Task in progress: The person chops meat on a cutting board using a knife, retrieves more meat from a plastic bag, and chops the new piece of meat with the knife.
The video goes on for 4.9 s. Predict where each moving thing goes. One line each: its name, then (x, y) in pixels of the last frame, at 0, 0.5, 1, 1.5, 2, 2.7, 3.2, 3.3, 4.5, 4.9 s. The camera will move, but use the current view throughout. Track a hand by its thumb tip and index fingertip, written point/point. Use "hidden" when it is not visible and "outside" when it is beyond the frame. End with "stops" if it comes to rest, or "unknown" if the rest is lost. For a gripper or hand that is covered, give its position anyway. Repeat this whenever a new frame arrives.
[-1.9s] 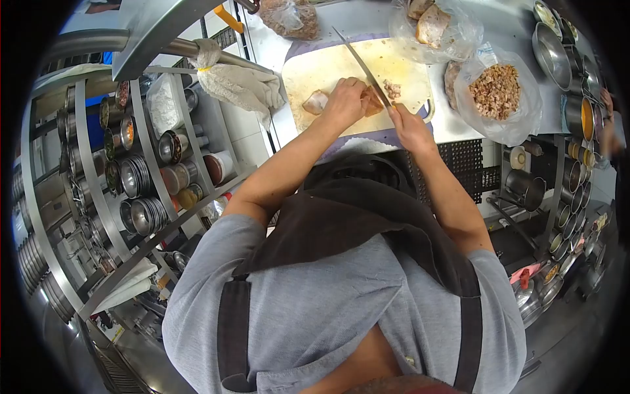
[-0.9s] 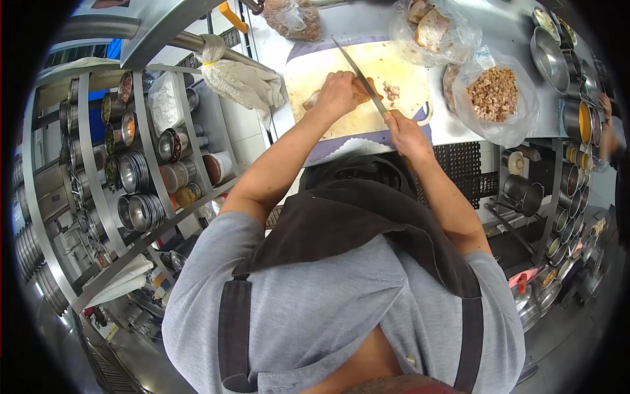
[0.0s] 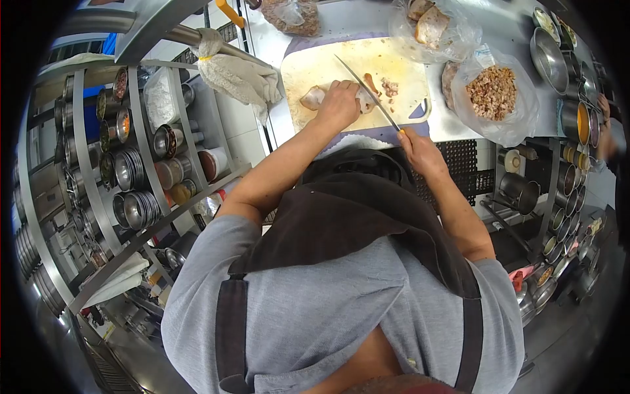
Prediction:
long knife with orange handle: (380, 106) (369, 93) (364, 89) (362, 79) (373, 104) (382, 99) (366, 109) (363, 104) (348, 73) (364, 98)
piece of cooked pork with brown skin: (364, 100) (364, 99) (359, 96) (363, 102) (360, 103) (355, 101) (355, 103) (355, 104) (351, 103) (349, 103)
left hand: (357, 98)/(358, 87) (353, 95)/(357, 86) (350, 91)/(356, 80) (359, 96)/(365, 87) (351, 101)/(356, 88) (348, 102)/(351, 87) (349, 101)/(351, 88) (349, 100)/(351, 88) (350, 101)/(351, 94) (341, 95)/(345, 91)
right hand: (401, 131)/(404, 133) (386, 113)/(389, 114) (379, 109)/(384, 113) (373, 98)/(376, 101) (384, 129)/(388, 130) (391, 123)/(394, 124) (377, 134)/(382, 137) (373, 126)/(377, 129) (357, 94)/(361, 99) (372, 119)/(376, 121)

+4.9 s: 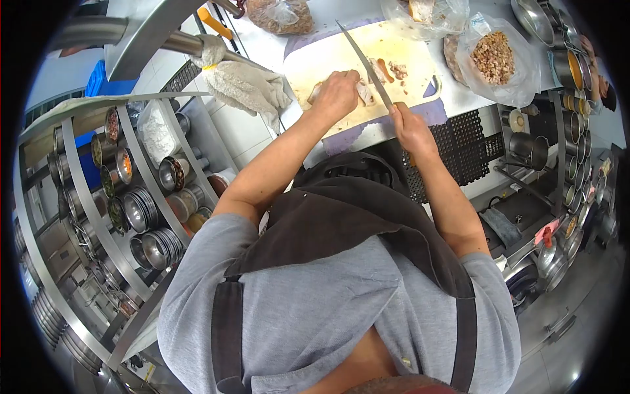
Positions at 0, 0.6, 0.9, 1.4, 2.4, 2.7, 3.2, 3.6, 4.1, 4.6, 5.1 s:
long knife with orange handle: (378, 85) (370, 94) (364, 78) (358, 65) (350, 55) (371, 82) (379, 92) (375, 93) (367, 102) stops
piece of cooked pork with brown skin: (363, 93) (364, 94) (358, 79) (359, 78) (357, 77) (358, 70) (356, 75) hidden hidden hidden hidden
pale slab of cooked pork: (316, 93) (316, 93) (316, 93) (316, 93) (316, 93) (316, 93) (316, 93) (343, 95) (358, 93) (359, 93) (352, 84)
left hand: (353, 87)/(356, 81) (356, 89)/(358, 84) (350, 74)/(353, 69) (352, 72)/(355, 68) (351, 72)/(354, 68) (350, 76)/(353, 65) (335, 62)/(331, 53) (336, 89)/(337, 81) (352, 93)/(351, 85) (350, 89)/(351, 82) (343, 80)/(348, 72)
right hand: (392, 105)/(394, 106) (383, 114)/(386, 117) (376, 96)/(380, 98) (370, 82)/(373, 86) (363, 73)/(367, 77) (386, 104)/(387, 111) (392, 118)/(390, 125) (390, 121)/(387, 129) (386, 129)/(390, 128) (379, 114)/(384, 115) (378, 120)/(383, 123)

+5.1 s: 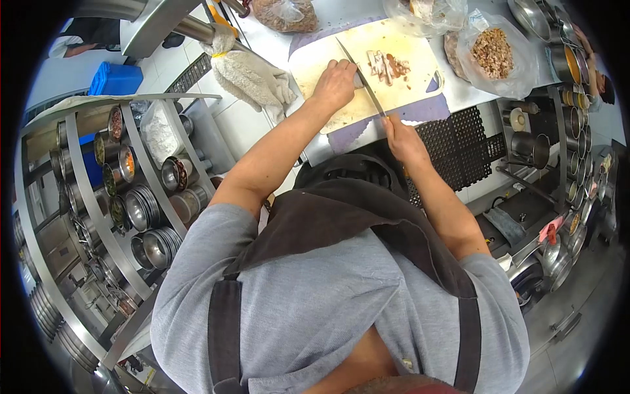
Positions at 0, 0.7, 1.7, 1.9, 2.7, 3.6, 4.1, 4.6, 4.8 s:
long knife with orange handle: (371, 95) (366, 82) (367, 77) (358, 60) (371, 81) (364, 68) (370, 91) (350, 59) (364, 70)
right hand: (383, 113)/(387, 117) (380, 102)/(384, 107) (378, 93)/(383, 97) (370, 76)/(375, 80) (381, 97)/(385, 101) (374, 81)/(377, 89) (385, 110)/(390, 113) (361, 75)/(364, 79) (376, 86)/(377, 93)

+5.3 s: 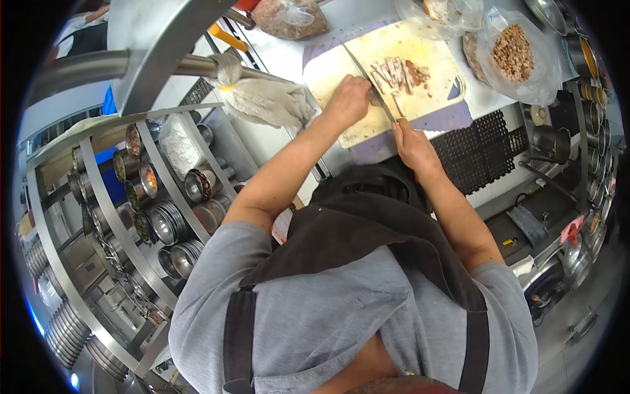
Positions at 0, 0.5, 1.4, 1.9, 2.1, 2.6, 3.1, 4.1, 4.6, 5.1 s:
long knife with orange handle: (380, 100) (380, 87) (375, 75) (367, 60) (383, 86) (387, 91) (382, 90) (397, 83) (428, 79) (437, 70)
pale slab of cooked pork: (373, 98) (375, 89) (373, 79) (373, 81) (373, 84) (371, 81) (371, 82) hidden hidden hidden
left hand: (362, 91)/(366, 86) (369, 83)/(367, 80) (369, 76)/(369, 75) (368, 76)/(369, 74) (368, 82)/(371, 76) (363, 75)/(363, 73) (363, 75)/(364, 73) (370, 64)/(370, 61) (388, 79)/(395, 68) (400, 97)/(403, 92)
right hand: (393, 121)/(397, 123) (393, 109)/(396, 111) (387, 97)/(391, 101) (384, 83)/(386, 88) (395, 101)/(396, 109) (400, 112)/(404, 115) (393, 108)/(398, 111) (409, 106)/(411, 108) (437, 113)/(445, 109) (451, 106)/(460, 91)

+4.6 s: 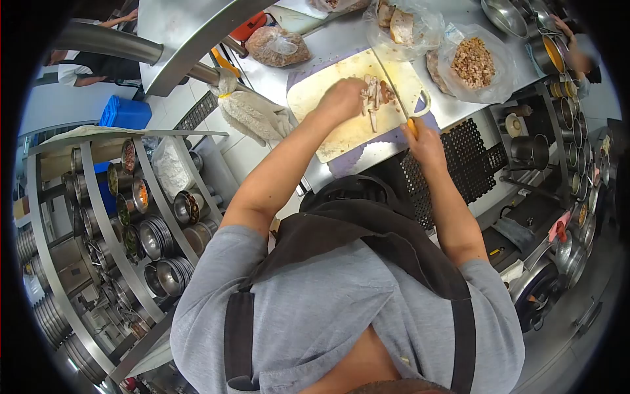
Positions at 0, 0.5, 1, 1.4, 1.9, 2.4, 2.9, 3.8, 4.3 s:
long knife with orange handle: (396, 97) (400, 85) (403, 88) (403, 88) (408, 91) (409, 91) (404, 101) (404, 99) (406, 105)
bunch of sliced pork strips: (372, 96) (366, 91) (375, 93) (385, 96) (381, 97) (374, 94) (365, 102) (355, 98) (361, 92)
left hand: (359, 96)/(364, 87) (370, 112)/(372, 108) (366, 87)/(374, 83) (395, 80)/(400, 72) (393, 86)/(393, 77) (366, 85)/(378, 82) (356, 110)/(373, 93) (351, 108)/(352, 87) (362, 99)/(360, 81)
right hand: (403, 122)/(411, 119) (411, 110)/(419, 97) (472, 311)/(499, 279) (507, 307)/(529, 285) (419, 116)/(426, 110) (422, 123)/(426, 103) (413, 140)/(421, 125) stops

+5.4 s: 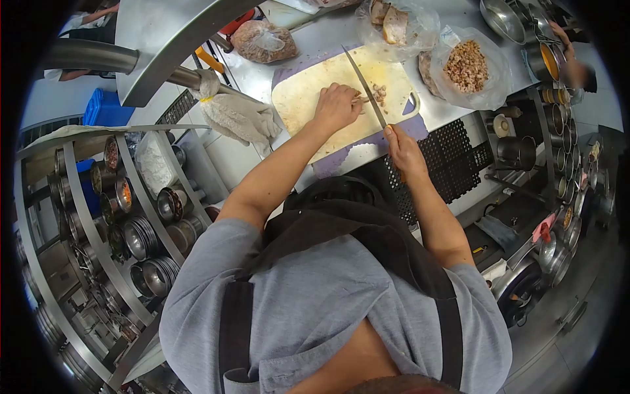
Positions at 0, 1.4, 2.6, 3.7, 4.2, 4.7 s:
long knife with orange handle: (375, 104) (357, 95) (361, 110) (351, 98) (354, 93) (358, 111)
bunch of sliced pork strips: (358, 101) (352, 110) (353, 113) (348, 116) stops
left hand: (361, 104)/(356, 93) (348, 91)/(348, 87) (349, 100)/(348, 97) (344, 97)/(343, 95) (342, 99)/(342, 97) (340, 100)/(339, 99)
right hand: (388, 127)/(387, 128) (367, 104)/(369, 108) (376, 127)/(378, 129) (362, 113)/(365, 115) (364, 107)/(367, 113) (372, 125)/(375, 127)

